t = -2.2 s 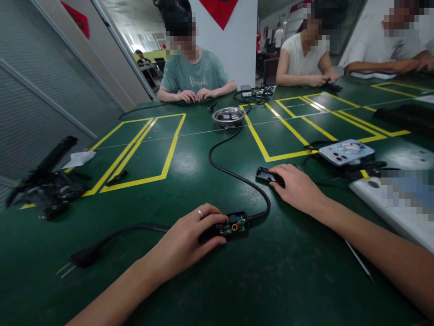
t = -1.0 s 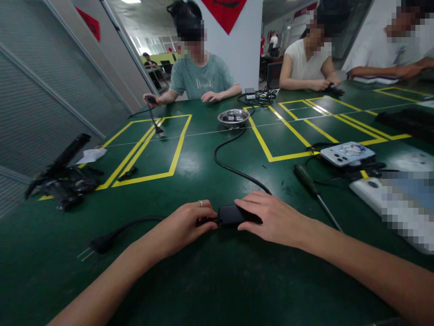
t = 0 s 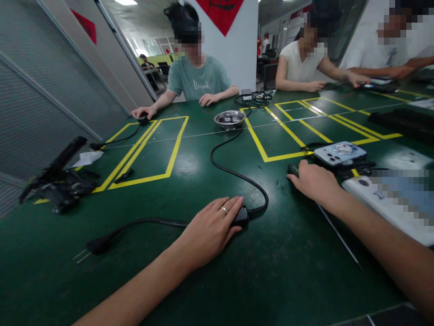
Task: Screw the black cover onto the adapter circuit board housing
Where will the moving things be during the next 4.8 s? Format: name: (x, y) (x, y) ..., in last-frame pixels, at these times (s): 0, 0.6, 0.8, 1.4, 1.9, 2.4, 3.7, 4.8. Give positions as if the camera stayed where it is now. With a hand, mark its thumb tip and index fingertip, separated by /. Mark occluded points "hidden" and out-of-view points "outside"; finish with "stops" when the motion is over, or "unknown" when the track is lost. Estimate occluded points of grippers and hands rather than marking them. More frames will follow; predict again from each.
green-handled screwdriver: (315, 200) (320, 152) (328, 149) (316, 154) (308, 159) (305, 164) stops
left hand: (239, 226)/(245, 200) (238, 228)/(248, 215) (237, 229)/(248, 216) (237, 229)/(248, 215) (237, 229)/(247, 215) (237, 227)/(244, 211) stops
right hand: (288, 175)/(301, 172) (326, 131)/(328, 140) (334, 131)/(342, 133) (311, 142)/(325, 141) (314, 141)/(309, 150) (308, 145)/(306, 155) (309, 146)/(311, 153) (312, 144)/(304, 150)

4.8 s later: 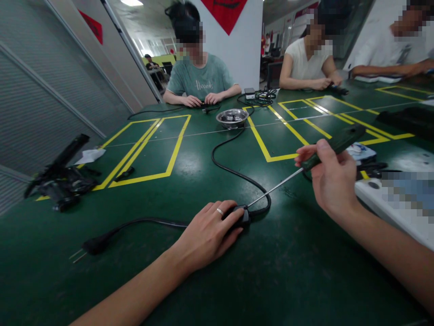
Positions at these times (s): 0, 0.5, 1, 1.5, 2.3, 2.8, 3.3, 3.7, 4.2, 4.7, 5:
black adapter cover: (243, 215) (244, 214) (243, 214) (244, 214) (232, 214) (236, 210) stops
black adapter housing base: (245, 224) (246, 223) (245, 224) (245, 223) (234, 225) (237, 221) stops
green-handled screwdriver: (309, 164) (309, 165) (303, 162) (303, 158) (340, 146) (325, 148) (284, 171) stops
left hand: (238, 228)/(244, 212) (238, 228)/(244, 211) (237, 228)/(244, 211) (238, 228)/(245, 210) (216, 234)/(221, 215) (220, 222)/(222, 214) (212, 206)/(221, 214) (213, 206)/(222, 214) (214, 206)/(225, 212) (219, 214)/(221, 219) (215, 209)/(223, 213)
right hand: (320, 142)/(310, 148) (322, 141)/(317, 146) (332, 139)/(318, 139) (309, 144)/(312, 146) (354, 129)/(359, 130) (350, 133)/(337, 134) (293, 161)/(292, 159) (293, 162)/(290, 158) (295, 161)/(292, 157) (295, 163)/(290, 159) (297, 167)/(295, 158)

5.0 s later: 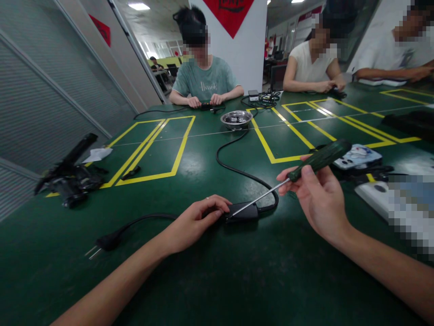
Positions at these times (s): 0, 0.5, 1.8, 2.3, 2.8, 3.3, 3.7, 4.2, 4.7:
black adapter cover: (243, 211) (243, 212) (243, 212) (244, 211) (179, 174) (167, 179) (168, 178) (239, 219) (278, 179)
black adapter housing base: (243, 220) (243, 221) (243, 221) (244, 221) (180, 181) (167, 186) (168, 186) (233, 232) (200, 209)
green-handled screwdriver: (294, 176) (291, 180) (292, 177) (299, 178) (299, 203) (302, 204) (311, 198) stops
left hand: (221, 210)/(229, 214) (226, 212)/(230, 215) (228, 214)/(231, 215) (237, 226)/(241, 206) (181, 185)/(182, 169) (173, 185)/(168, 175) (173, 182)/(169, 176) (241, 237)/(241, 213) (170, 184)/(157, 175)
right hand: (305, 169)/(303, 160) (300, 171)/(296, 157) (291, 175)/(289, 169) (292, 164)/(290, 163) (289, 185)/(292, 182) (292, 187)/(296, 183) (288, 175)/(295, 164) (249, 238)/(240, 210) (284, 166)/(274, 170)

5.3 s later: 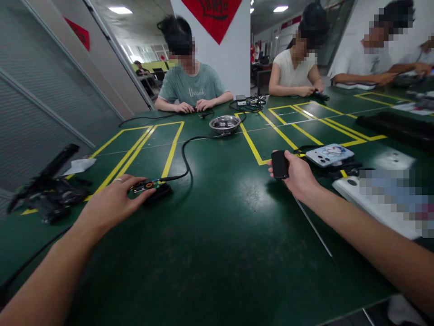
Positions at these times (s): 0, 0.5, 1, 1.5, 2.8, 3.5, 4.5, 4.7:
black adapter cover: (279, 164) (266, 168) (252, 172) (252, 172) (252, 172) (252, 172) (257, 177) (258, 178)
black adapter housing base: (160, 194) (160, 194) (169, 194) (224, 225) (230, 231) (226, 231) (231, 229) (230, 230)
adapter circuit board with power cord: (143, 187) (127, 178) (136, 184) (175, 190) (228, 225) (224, 226) (228, 224) (228, 225)
left hand: (153, 190)/(147, 181) (142, 181)/(126, 177) (149, 184)/(137, 183) (184, 192)/(173, 185) (227, 237)/(233, 218) (206, 228)/(208, 231) (212, 228)/(211, 227) (212, 228)/(211, 227)
right hand: (287, 151)/(273, 153) (231, 173)/(232, 159) (172, 201)/(172, 192) (236, 233)/(232, 224) (247, 220)/(240, 219) (248, 221)/(243, 221) (264, 184)/(265, 180) (265, 184)/(263, 175)

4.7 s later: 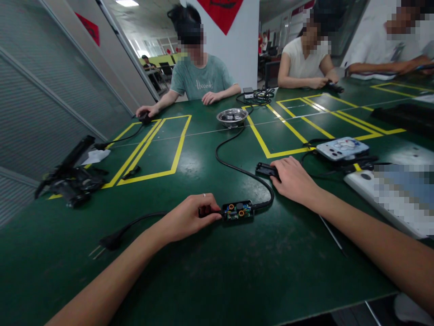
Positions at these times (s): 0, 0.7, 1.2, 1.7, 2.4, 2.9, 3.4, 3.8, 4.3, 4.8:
black adapter cover: (267, 170) (269, 167) (259, 191) (258, 192) (233, 208) (232, 208) (238, 209) (238, 209) (243, 207) (244, 207)
green-handled screwdriver: (324, 222) (324, 222) (324, 222) (324, 222) (324, 222) (324, 222) (301, 186) (305, 191) (302, 153) (310, 150)
left hand: (221, 216)/(219, 216) (220, 217)/(219, 216) (220, 216)/(220, 217) (221, 216)/(221, 218) (219, 217)/(221, 218) (216, 217)/(216, 217) (235, 226)/(242, 197) (235, 224)/(241, 196) (232, 224)/(245, 213) (232, 222)/(245, 212)
right hand: (273, 176)/(271, 168) (274, 170)/(279, 151) (259, 202)/(249, 179) (256, 206)/(245, 179) (246, 218)/(235, 209) (261, 191)/(255, 179) (289, 166)/(302, 169) (286, 169)/(295, 176) (297, 139)/(301, 139) (299, 147)/(310, 140)

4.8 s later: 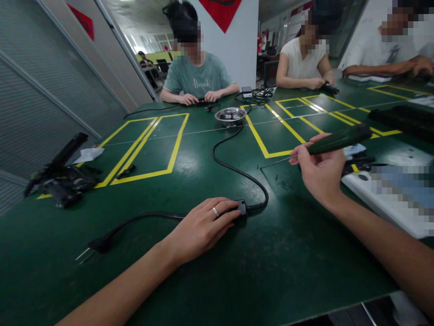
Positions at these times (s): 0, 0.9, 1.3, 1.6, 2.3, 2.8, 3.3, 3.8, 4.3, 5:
green-handled screwdriver: (309, 150) (310, 157) (307, 159) (305, 160) (300, 162) (296, 157) (296, 157) (297, 157) (334, 144) (332, 143)
left hand: (229, 224)/(243, 213) (231, 223)/(244, 210) (232, 223)/(244, 209) (233, 223)/(242, 208) (234, 223)/(242, 207) (235, 223)/(243, 208) (235, 222)/(243, 208) (235, 222)/(244, 205) (230, 225)/(235, 202) (224, 219)/(225, 207)
right hand: (298, 148)/(309, 141) (310, 147)/(319, 145) (306, 149)/(316, 146) (302, 153)/(310, 148) (298, 152)/(301, 149) (298, 151)/(297, 147) (297, 148)/(295, 151) (296, 147)/(295, 153) (337, 126)/(339, 131) (341, 127)/(338, 131)

